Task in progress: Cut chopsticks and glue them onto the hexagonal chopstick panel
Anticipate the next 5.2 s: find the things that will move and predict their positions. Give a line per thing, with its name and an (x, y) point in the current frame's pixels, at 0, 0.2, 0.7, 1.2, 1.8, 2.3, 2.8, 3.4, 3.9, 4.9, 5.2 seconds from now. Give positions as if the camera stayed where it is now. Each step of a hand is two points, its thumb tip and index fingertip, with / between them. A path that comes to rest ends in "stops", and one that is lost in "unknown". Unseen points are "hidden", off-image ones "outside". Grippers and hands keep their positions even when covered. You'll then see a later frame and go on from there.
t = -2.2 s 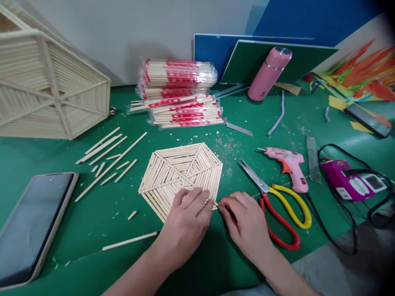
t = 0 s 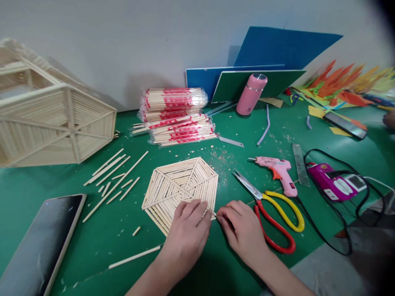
left hand: (208, 221)/(214, 214) (209, 222)/(214, 214) (209, 223)/(215, 214) (209, 223)/(215, 215) (210, 221)/(215, 214) (210, 222)/(214, 211) (210, 221)/(214, 213) (210, 221)/(214, 213) (209, 222)/(214, 213) (169, 249)/(173, 240) (184, 247)/(190, 236)

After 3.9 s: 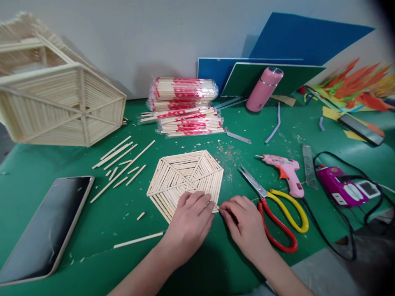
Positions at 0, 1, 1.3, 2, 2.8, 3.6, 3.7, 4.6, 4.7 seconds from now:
left hand: (212, 214)/(217, 206) (172, 235)/(176, 227) (187, 235)/(193, 225) (211, 218)/(218, 206) (213, 216)/(219, 205) stops

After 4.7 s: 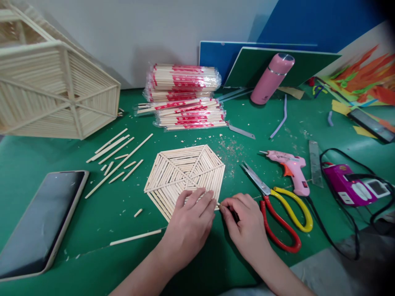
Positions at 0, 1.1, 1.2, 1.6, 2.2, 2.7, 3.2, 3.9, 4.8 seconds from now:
right hand: (225, 208)/(222, 211) (226, 209)/(223, 209) (226, 208)/(224, 210) (226, 209)/(223, 211) (226, 209)/(223, 211) (227, 210)/(222, 209) (230, 217)/(221, 211) stops

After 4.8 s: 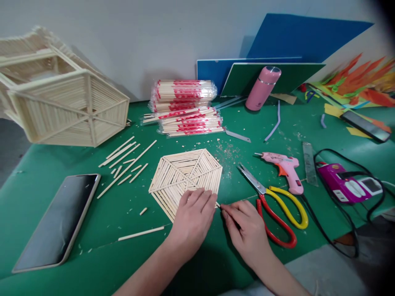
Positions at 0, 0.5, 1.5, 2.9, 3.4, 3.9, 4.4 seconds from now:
cut wooden chopstick: (141, 234) (141, 234) (141, 236) (188, 229) (197, 221) (200, 217) (204, 214)
left hand: (212, 207)/(217, 197) (180, 221)/(182, 216) (146, 236)/(155, 232) (175, 241)/(185, 239) (173, 228)/(177, 229) (181, 220)/(185, 223) (183, 220)/(186, 223)
right hand: (227, 215)/(219, 208) (234, 214)/(234, 211) (248, 214)/(244, 218) (219, 226)/(213, 220) (215, 221)/(208, 219) (218, 216)/(210, 213) (221, 215)/(215, 206)

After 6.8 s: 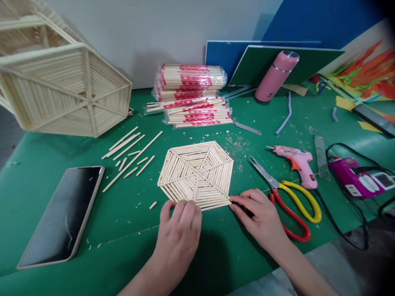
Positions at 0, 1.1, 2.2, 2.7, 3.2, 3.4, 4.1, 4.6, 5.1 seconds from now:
cut wooden chopstick: (214, 206) (214, 207) (212, 208) (213, 208) (209, 214) (208, 213) (210, 209) stops
left hand: (191, 217)/(199, 213) (192, 216)/(199, 214) (194, 213)/(196, 217) (191, 218)/(198, 214) (194, 217)/(197, 217) (192, 218)/(196, 218) (167, 210)/(174, 206) (188, 213)/(195, 211) (194, 217)/(203, 206)

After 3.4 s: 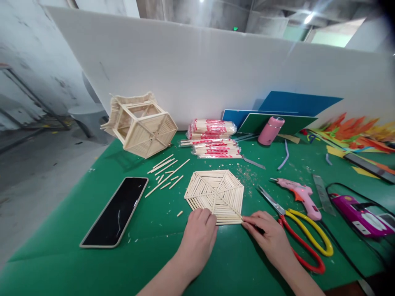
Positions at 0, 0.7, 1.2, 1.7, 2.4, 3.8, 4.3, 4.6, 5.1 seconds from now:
red and yellow handled scissors: (288, 221) (288, 221) (288, 221) (288, 221) (286, 217) (283, 193) stops
short chopstick offcut: hidden hidden hidden hidden (256, 224) (257, 224) (279, 231) (296, 236) hidden
left hand: (214, 223)/(216, 227) (199, 207)/(203, 206) (211, 218)/(217, 217) (216, 221)/(223, 214) (214, 231)/(225, 222) (218, 231)/(226, 225) (219, 238)/(226, 227) (219, 235)/(228, 224) (208, 215)/(218, 213)
right hand: (246, 224)/(241, 221) (247, 224)/(242, 220) (247, 224)/(242, 219) (247, 223)/(242, 216) (291, 225)/(289, 217) (263, 227)/(258, 226) unknown

